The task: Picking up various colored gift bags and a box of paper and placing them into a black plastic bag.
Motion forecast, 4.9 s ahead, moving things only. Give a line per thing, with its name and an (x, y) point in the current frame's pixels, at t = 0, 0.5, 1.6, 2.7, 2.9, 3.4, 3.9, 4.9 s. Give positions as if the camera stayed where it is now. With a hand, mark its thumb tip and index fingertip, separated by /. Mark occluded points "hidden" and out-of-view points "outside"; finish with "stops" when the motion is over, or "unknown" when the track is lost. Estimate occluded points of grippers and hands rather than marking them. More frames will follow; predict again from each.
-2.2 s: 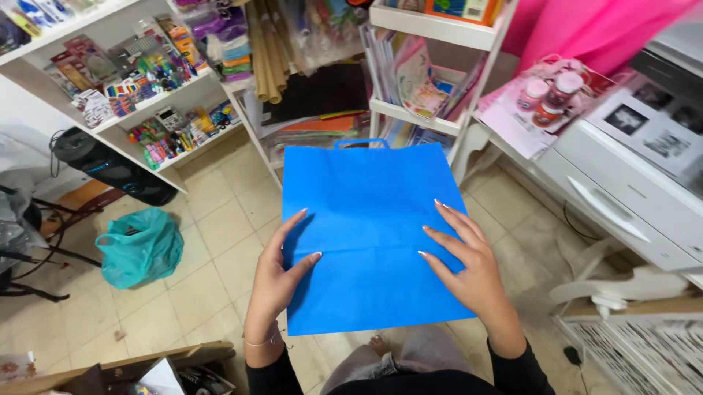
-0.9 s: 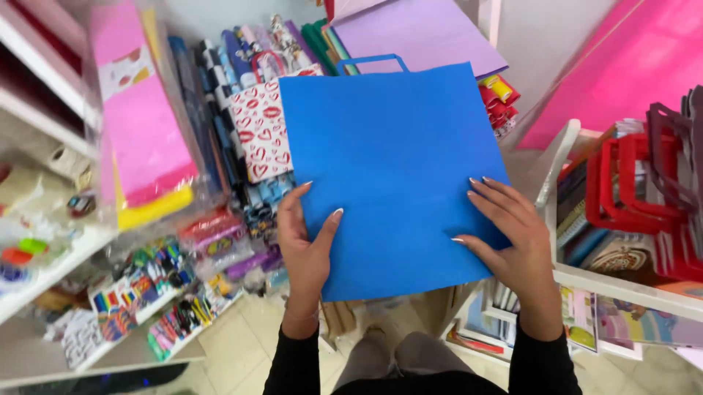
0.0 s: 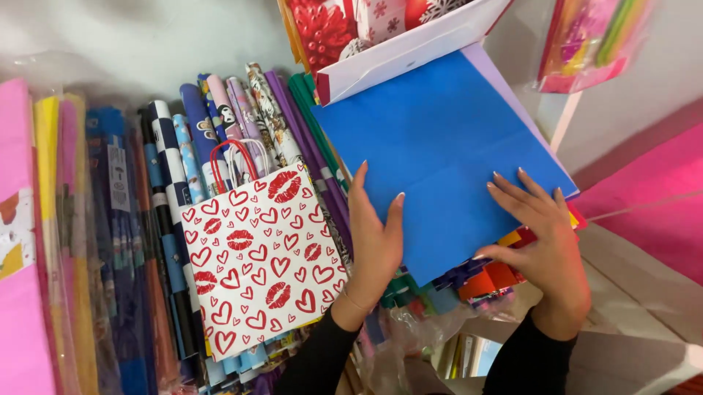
blue paper gift bag: (445, 162) (459, 132) (535, 342) hidden hidden hidden hidden hidden
left hand: (398, 193)/(364, 163) (439, 254)/(431, 212) outside unknown
right hand: (474, 257)/(487, 188) (454, 201)/(476, 173) outside unknown

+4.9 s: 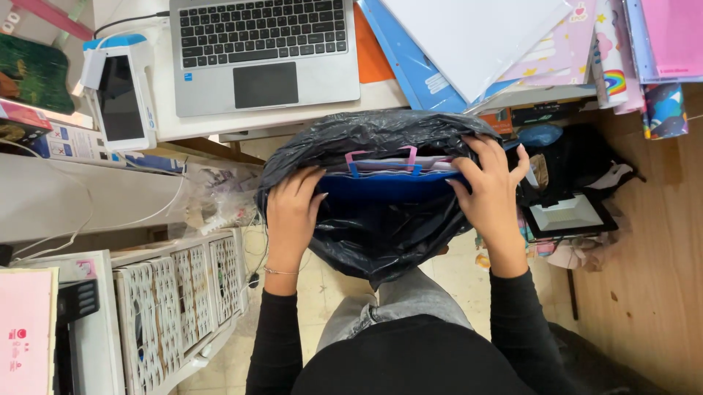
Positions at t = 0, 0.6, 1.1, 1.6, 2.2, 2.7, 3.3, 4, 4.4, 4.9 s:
blue paper gift bag: (384, 189) (363, 196) (382, 209) (379, 215) (366, 207) (380, 314) outside outside (395, 379) (392, 353)
left hand: (324, 192)/(324, 171) (315, 194)/(331, 175) (323, 190)/(322, 167) (332, 226)/(337, 224) (246, 252)/(255, 247) outside/(347, 368) outside outside outside outside/(343, 392)
right hand: (452, 185)/(456, 165) (402, 197)/(404, 185) (425, 216)/(422, 213) (422, 208)/(434, 166) (437, 221)/(475, 172) (426, 358)/(432, 355) outside outside outside outside

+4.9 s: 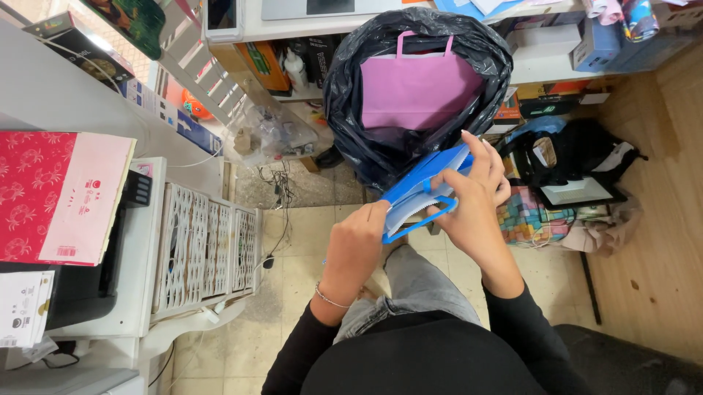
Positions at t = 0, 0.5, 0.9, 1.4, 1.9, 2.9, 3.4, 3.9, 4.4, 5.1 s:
blue paper gift bag: (426, 184) (428, 176) (425, 174) (408, 194) (364, 231) (275, 347) outside outside outside outside
left hand: (380, 214)/(383, 209) (382, 214)/(387, 204) (372, 208)/(379, 199) (385, 207)/(400, 195) (352, 221)/(369, 227) outside outside outside outside outside
right hand: (430, 211)/(438, 192) (434, 207)/(434, 188) (421, 207)/(425, 186) (419, 215)/(411, 197) (392, 216)/(379, 199) (265, 294)/(274, 268) outside outside outside outside

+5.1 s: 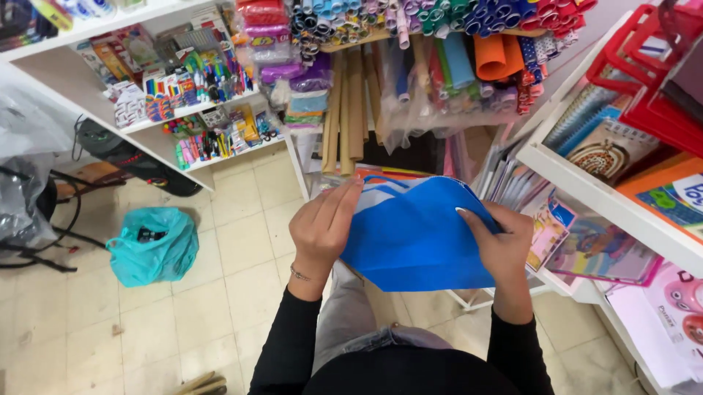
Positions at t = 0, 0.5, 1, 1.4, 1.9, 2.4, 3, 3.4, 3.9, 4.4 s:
blue paper gift bag: (417, 236) (443, 50) outside outside outside outside outside outside outside outside
left hand: (349, 185)/(365, 181) (363, 68)/(367, 54) outside outside outside outside outside outside outside outside
right hand: (462, 209)/(468, 209) (543, 62)/(558, 62) (469, 37)/outside outside outside outside outside outside outside (507, 0)/outside

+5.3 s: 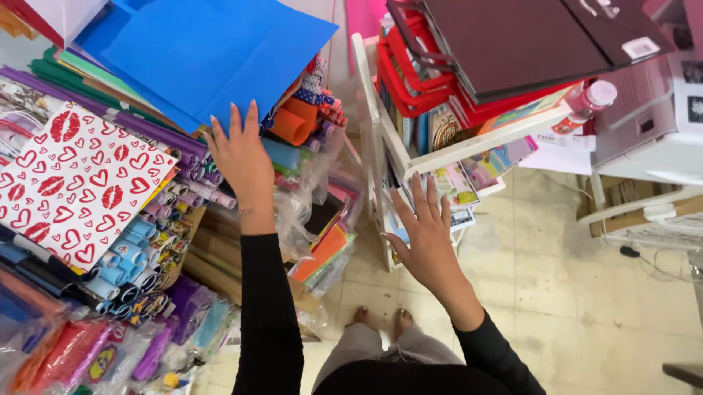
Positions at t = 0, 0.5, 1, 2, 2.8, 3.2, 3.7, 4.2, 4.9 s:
blue paper gift bag: (209, 49) (209, 49) (195, 34) (216, 30) (187, 40) (195, 37) (195, 37) hidden hidden
left hand: (252, 131)/(251, 104) (235, 150)/(235, 116) (216, 124)/(204, 94) (162, 27)/outside (191, 63)/(175, 43) (225, 132)/(196, 103) (290, 205)/(277, 167) (580, 350)/(625, 319) outside
right hand: (385, 235)/(392, 193) (306, 163)/(288, 120) (252, 77)/(255, 71) (235, 27)/(237, 30) (225, 64)/(219, 50) (255, 92)/(240, 67) (336, 202)/(332, 173) (610, 349)/(643, 325) outside

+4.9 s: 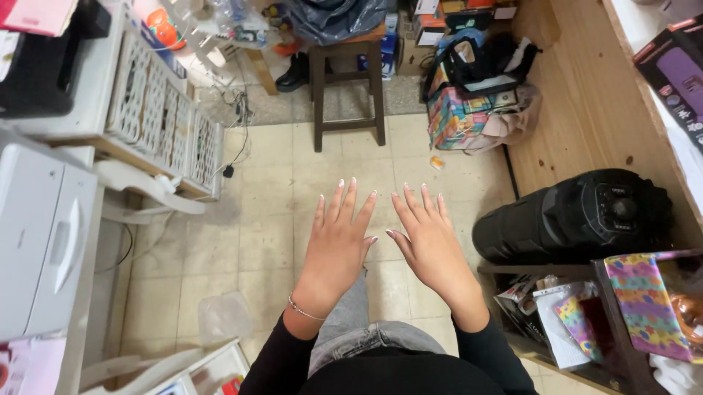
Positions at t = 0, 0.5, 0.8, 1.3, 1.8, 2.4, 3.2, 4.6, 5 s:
pink paper gift bag: hidden outside outside outside outside outside outside (158, 164) (231, 297)
left hand: (373, 239)/(374, 195) (350, 56)/(350, 12) outside outside outside outside outside (220, 96)/(185, 94) (297, 257)/(271, 266)
right hand: (388, 230)/(392, 197) (366, 48)/(364, 19) outside outside outside outside outside (187, 130)/(159, 127) (255, 255)/(215, 263)

